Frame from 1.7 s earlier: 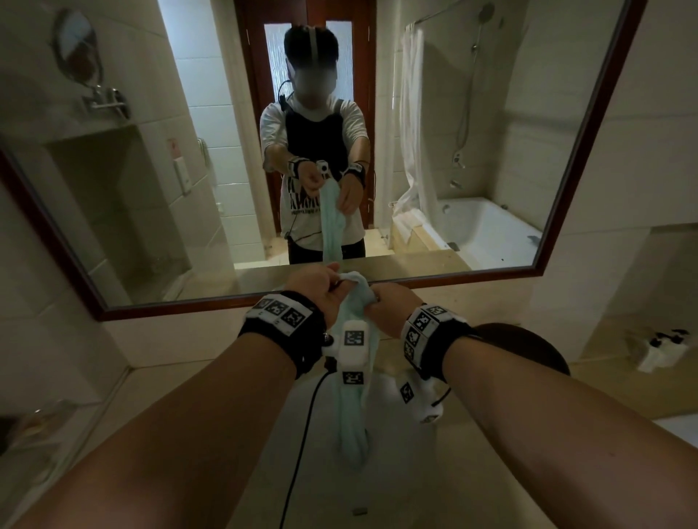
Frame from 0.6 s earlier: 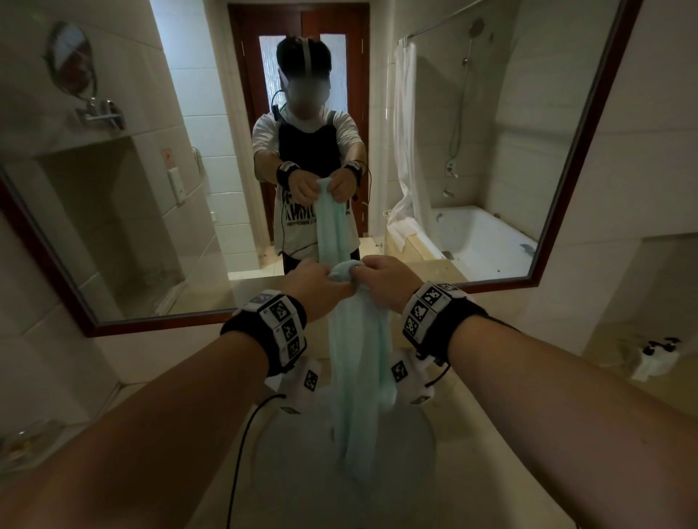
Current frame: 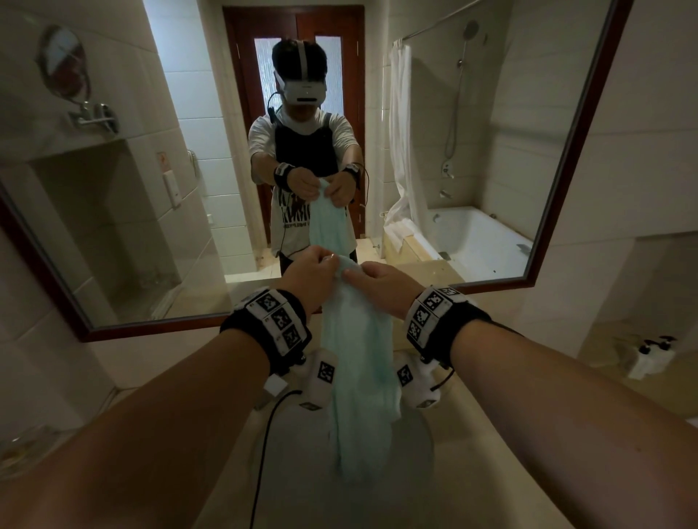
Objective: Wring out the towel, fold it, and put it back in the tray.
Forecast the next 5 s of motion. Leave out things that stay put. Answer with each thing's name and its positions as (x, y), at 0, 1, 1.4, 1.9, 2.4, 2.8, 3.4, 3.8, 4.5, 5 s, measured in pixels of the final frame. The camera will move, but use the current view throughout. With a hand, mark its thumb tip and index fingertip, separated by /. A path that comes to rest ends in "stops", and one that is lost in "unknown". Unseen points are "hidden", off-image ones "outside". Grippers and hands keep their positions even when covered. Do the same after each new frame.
light blue towel: (361, 365) (344, 360) (334, 394) (346, 443) (340, 428) (327, 371) (328, 331) (329, 334) (318, 324) (328, 298)
left hand: (334, 253)/(339, 258) (306, 307)/(298, 284) (307, 327)/(300, 333) (310, 421)/(306, 403) (296, 387)/(289, 400) (303, 295)/(306, 310) (322, 250)/(327, 256) (305, 255)/(325, 238) (348, 300)/(332, 279) (351, 323)/(343, 308)
right hand: (341, 272)/(354, 290) (374, 292)/(394, 313) (367, 343)/(384, 363) (383, 385)/(381, 387) (379, 363)/(396, 376) (354, 290)/(367, 302) (298, 226)/(315, 242) (318, 238)/(321, 233) (320, 215)/(318, 199) (346, 186)/(335, 173)

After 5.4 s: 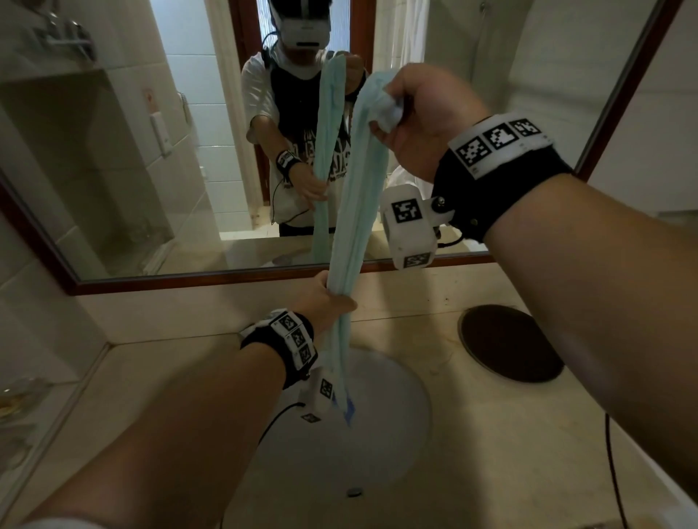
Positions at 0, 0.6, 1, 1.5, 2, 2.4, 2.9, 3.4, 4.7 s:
light blue towel: (348, 251) (355, 246) (341, 269) (338, 285) (328, 334) (334, 313) (337, 328) (341, 341) (361, 366)
left hand: (358, 304)/(345, 280) (336, 291)/(333, 280) (341, 269)/(329, 242) (340, 284)/(352, 256) (348, 294)/(363, 266) (339, 234)/(337, 230) (370, 311)/(360, 267) (356, 327)/(360, 313) (362, 376)/(355, 377)
right hand: (386, 109)/(383, 96) (446, 118)/(454, 108) (449, 295)/(450, 295) (405, 368)/(403, 372) (343, 322)/(334, 288) (310, 267)/(317, 257) (331, 245)/(336, 261) (347, 275)/(368, 263) (367, 370)/(370, 369)

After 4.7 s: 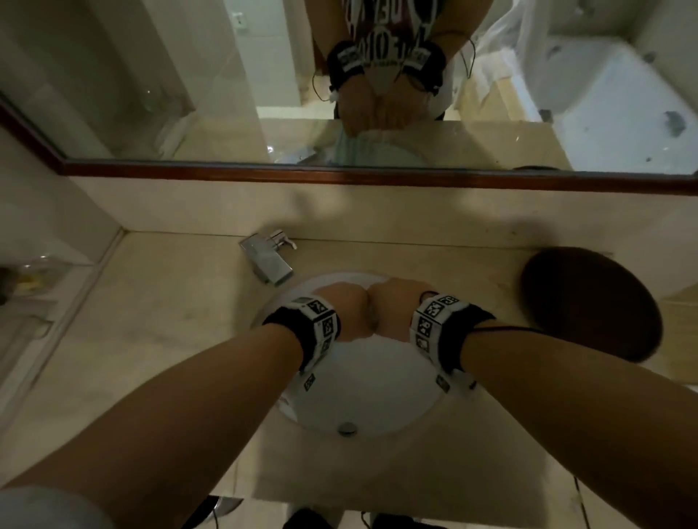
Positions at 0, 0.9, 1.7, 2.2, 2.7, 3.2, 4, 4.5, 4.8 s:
light blue towel: (372, 313) (355, 282) (319, 323) (327, 323) (325, 324) (361, 281) (362, 286) (347, 300) (347, 269)
left hand: (370, 326)/(362, 323) (351, 302)/(348, 276) (357, 293)/(354, 277) (377, 299)/(365, 287) (370, 293)/(354, 280) (356, 271)/(351, 260) (355, 284)/(358, 269) (371, 289)/(360, 268) (365, 289)/(357, 266)
right hand: (377, 320)/(382, 317) (358, 304)/(359, 296) (377, 255)/(331, 226) (369, 232)/(356, 225) (368, 259)/(359, 245) (369, 282)/(372, 285) (358, 308)/(369, 313) (379, 249)/(380, 228) (378, 258)/(389, 233)

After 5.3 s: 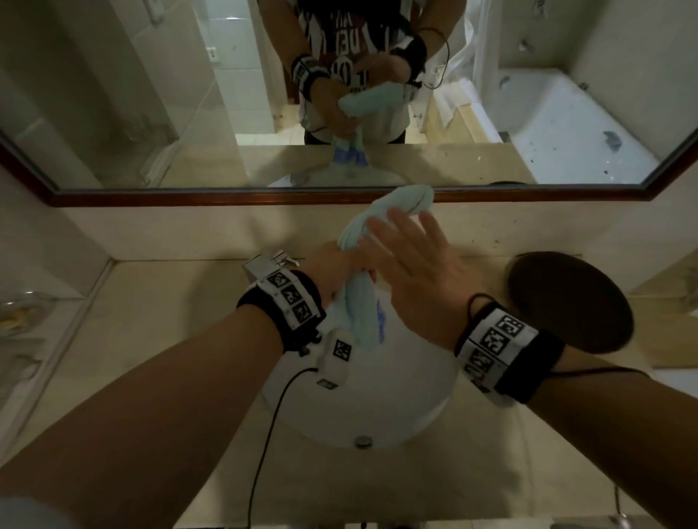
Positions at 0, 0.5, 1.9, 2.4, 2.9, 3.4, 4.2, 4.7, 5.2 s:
light blue towel: (360, 273) (357, 295) (377, 295) (378, 284) (380, 309) (390, 290) (388, 288) (388, 307) (393, 313)
left hand: (380, 259)/(377, 261) (395, 287)/(380, 274) (371, 294)/(371, 291) (381, 289)/(372, 292) (410, 298)/(408, 284) (419, 309)/(411, 301) (383, 292)/(382, 297) (375, 304)/(383, 296) (379, 313)/(386, 301)
right hand: (406, 269)/(370, 235) (385, 233)/(355, 219) (379, 315)/(379, 290) (390, 290)/(381, 257) (395, 261)/(360, 246) (404, 248)/(392, 250) (402, 288)/(402, 281) (392, 327)/(402, 327) (385, 340)/(401, 335)

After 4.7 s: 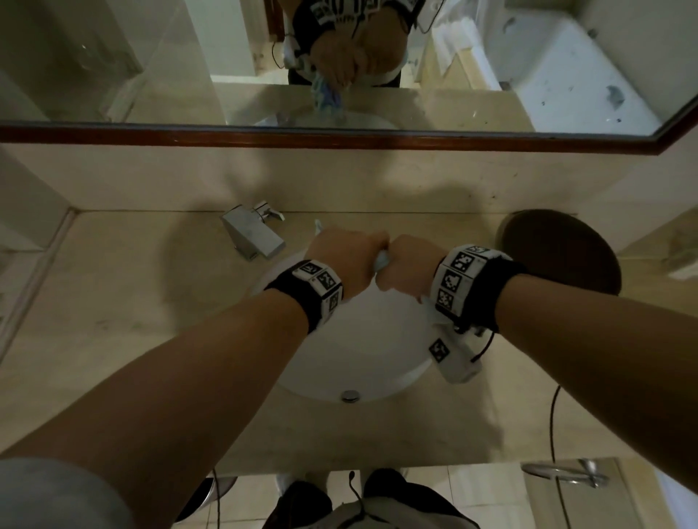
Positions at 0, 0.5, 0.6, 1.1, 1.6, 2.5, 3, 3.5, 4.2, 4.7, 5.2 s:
light blue towel: (381, 262) (386, 268) (387, 269) (383, 247) (389, 270) (404, 218) (366, 223) (364, 199) (397, 272) (388, 256) (373, 237)
left hand: (367, 259)/(375, 250) (370, 268)/(379, 255) (371, 273)/(379, 259) (385, 262)/(373, 250) (414, 256)/(421, 239) (399, 222)/(412, 194) (388, 205)/(383, 200) (378, 179)/(401, 226) (406, 247)/(434, 278) (410, 286)/(407, 265) (345, 231)/(357, 218)
right hand: (384, 283)/(395, 282) (376, 296)/(394, 291) (375, 297)/(392, 298) (405, 281)/(418, 221) (400, 231)/(393, 213) (403, 242)/(404, 226) (346, 295)/(370, 240) (384, 239)/(384, 229) (406, 232)/(396, 212) (396, 233)/(385, 210) (373, 252)/(381, 247)

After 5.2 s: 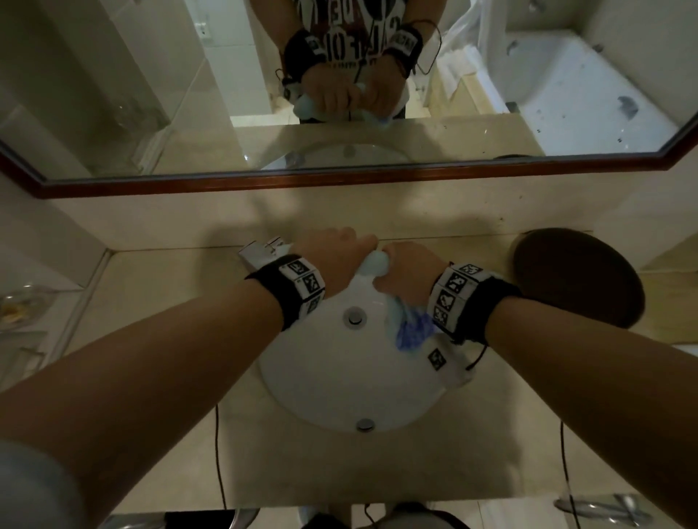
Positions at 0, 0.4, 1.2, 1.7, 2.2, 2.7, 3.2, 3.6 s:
light blue towel: (377, 268) (370, 278) (368, 290) (370, 282) (361, 273) (356, 268) (363, 289) (364, 281)
left hand: (350, 264)/(361, 251) (347, 265)/(350, 254) (399, 306)/(400, 293) (367, 302)/(354, 306) (349, 261)/(344, 267) (344, 270)/(340, 262) (352, 285)/(345, 274) (384, 294)/(366, 278)
right hand: (378, 283)/(385, 278) (360, 308)/(363, 295) (387, 238)/(379, 238) (380, 271)/(379, 265) (363, 282)/(377, 278) (341, 294)/(350, 288) (351, 333)/(359, 331) (392, 279)/(384, 262)

